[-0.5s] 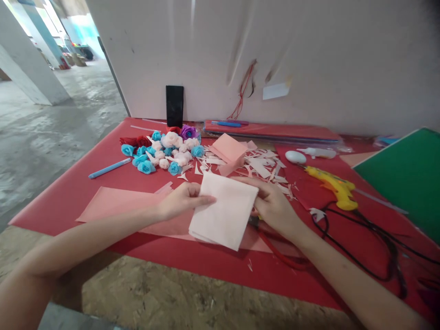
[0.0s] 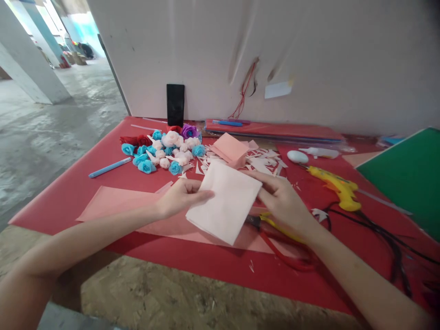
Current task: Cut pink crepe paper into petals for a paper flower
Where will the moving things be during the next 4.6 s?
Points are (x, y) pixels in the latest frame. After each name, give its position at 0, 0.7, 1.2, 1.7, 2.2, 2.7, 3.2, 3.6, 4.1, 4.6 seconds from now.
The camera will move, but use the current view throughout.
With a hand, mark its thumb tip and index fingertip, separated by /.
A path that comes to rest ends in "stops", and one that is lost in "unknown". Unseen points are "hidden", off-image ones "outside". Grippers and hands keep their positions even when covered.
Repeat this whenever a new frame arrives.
folded pale pink crepe paper sheet: (224, 202) (232, 186) (235, 192) (231, 190) (211, 253) (213, 234) (220, 239) (212, 226) (216, 256) (221, 250)
left hand: (215, 194)/(202, 203) (205, 203)/(213, 184) (213, 193)/(181, 205) (205, 185)/(190, 200) (223, 224)/(219, 224) (222, 198)/(218, 200) (222, 205)/(214, 212) (216, 192)/(213, 195) (228, 220)/(229, 223) (226, 211)/(227, 219)
right hand: (252, 188)/(234, 177) (246, 187)/(245, 184) (241, 193)/(240, 184) (259, 180)/(258, 180) (224, 221)/(225, 226) (246, 210)/(223, 188) (252, 209)/(230, 214) (262, 178)/(250, 196) (233, 221)/(250, 240) (246, 204)/(281, 223)

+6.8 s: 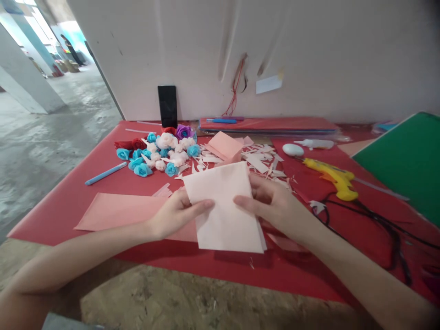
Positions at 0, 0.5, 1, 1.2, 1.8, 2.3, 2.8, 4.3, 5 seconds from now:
folded pale pink crepe paper sheet: (225, 208) (220, 200) (223, 214) (224, 213) (217, 198) (211, 221) (214, 215) (232, 245) (227, 217)
left hand: (216, 205)/(214, 216) (208, 196)/(200, 204) (198, 198)/(211, 217) (190, 204)/(211, 219) (188, 197)/(205, 203) (216, 220)/(211, 218) (217, 205)/(206, 216) (227, 231)/(199, 236) (217, 209)/(192, 226)
right hand: (228, 202)/(223, 190) (231, 195)/(222, 185) (244, 196)/(233, 206) (245, 198)/(240, 211) (232, 201)/(231, 186) (226, 219)/(212, 188) (223, 211)/(231, 208) (229, 217)/(247, 235) (235, 184)/(233, 196)

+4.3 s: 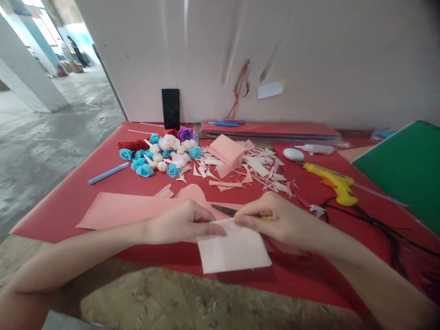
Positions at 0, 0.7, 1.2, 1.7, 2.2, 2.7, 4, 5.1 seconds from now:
folded pale pink crepe paper sheet: (233, 247) (228, 219) (203, 243) (206, 226) (216, 219) (201, 236) (214, 253) (220, 200)
left hand: (229, 232)/(201, 237) (219, 210)/(193, 227) (220, 208)/(197, 229) (214, 200)/(187, 218) (210, 192)/(185, 215) (211, 200)/(196, 216) (221, 215)/(197, 226) (201, 182)/(189, 199)
right hand: (231, 219)/(248, 238) (237, 186)/(235, 198) (216, 215)/(214, 225) (214, 211)/(215, 216) (223, 200)/(222, 202) (205, 224)/(206, 230) (206, 230)/(206, 235) (227, 193)/(225, 195)

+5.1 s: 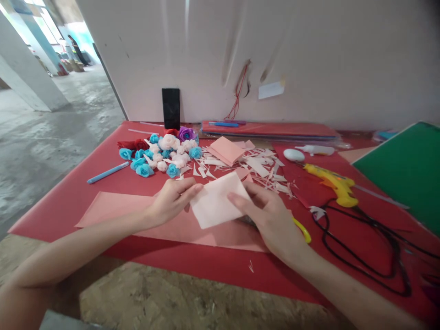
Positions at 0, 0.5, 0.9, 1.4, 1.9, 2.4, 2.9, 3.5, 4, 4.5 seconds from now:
folded pale pink crepe paper sheet: (219, 201) (218, 210) (216, 205) (217, 207) (218, 208) (213, 218) (213, 219) (213, 230) (212, 233) (208, 241)
left hand: (201, 183)/(189, 199) (214, 201)/(194, 213) (203, 189)/(191, 208) (203, 190)/(190, 208) (204, 192)/(195, 208) (210, 196)/(192, 208) (206, 194)/(192, 209) (208, 198)/(198, 213) (204, 198)/(203, 210) (201, 197)/(210, 206)
right hand: (226, 193)/(225, 196) (221, 201)/(222, 205) (211, 212)/(218, 226) (233, 192)/(233, 219) (205, 222)/(222, 250) (201, 232)/(212, 248) (201, 230)/(216, 261) (200, 236)/(208, 249) (198, 237)/(208, 256) (199, 248)/(210, 267)

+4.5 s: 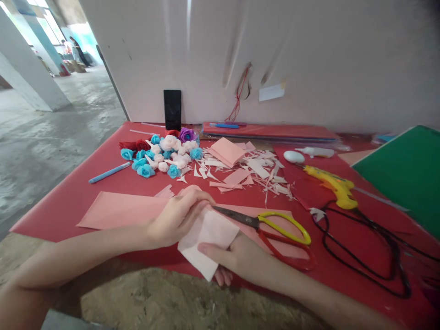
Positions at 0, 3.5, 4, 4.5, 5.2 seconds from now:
folded pale pink crepe paper sheet: (209, 241) (219, 238) (219, 238) (223, 232) (235, 238)
left hand: (202, 198)/(211, 206) (212, 205)/(201, 221) (212, 204)/(200, 220) (212, 198)/(208, 214) (222, 228)/(225, 233)

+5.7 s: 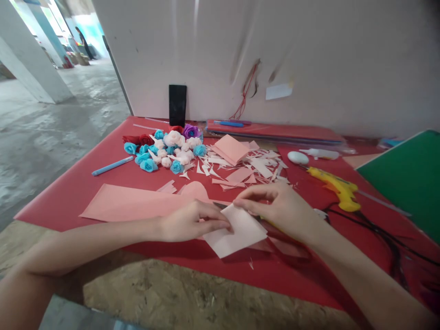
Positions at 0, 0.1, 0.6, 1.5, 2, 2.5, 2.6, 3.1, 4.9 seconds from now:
folded pale pink crepe paper sheet: (234, 230) (233, 231) (227, 240) (212, 237) (233, 214) (240, 208) (239, 203) (235, 193) hidden
left hand: (226, 224)/(232, 234) (226, 223)/(232, 234) (227, 221)/(239, 235) (222, 209)/(219, 222) (221, 203)/(208, 220) (221, 197)/(210, 217) (218, 195)/(219, 198) (217, 200)/(227, 198) (218, 254)/(226, 257)
right hand: (232, 202)/(235, 212) (232, 200)/(234, 210) (227, 204)/(232, 223) (218, 202)/(220, 210) (236, 186)/(239, 194) (244, 179)/(247, 186) (243, 177)/(245, 185) (249, 171)/(250, 180) unknown

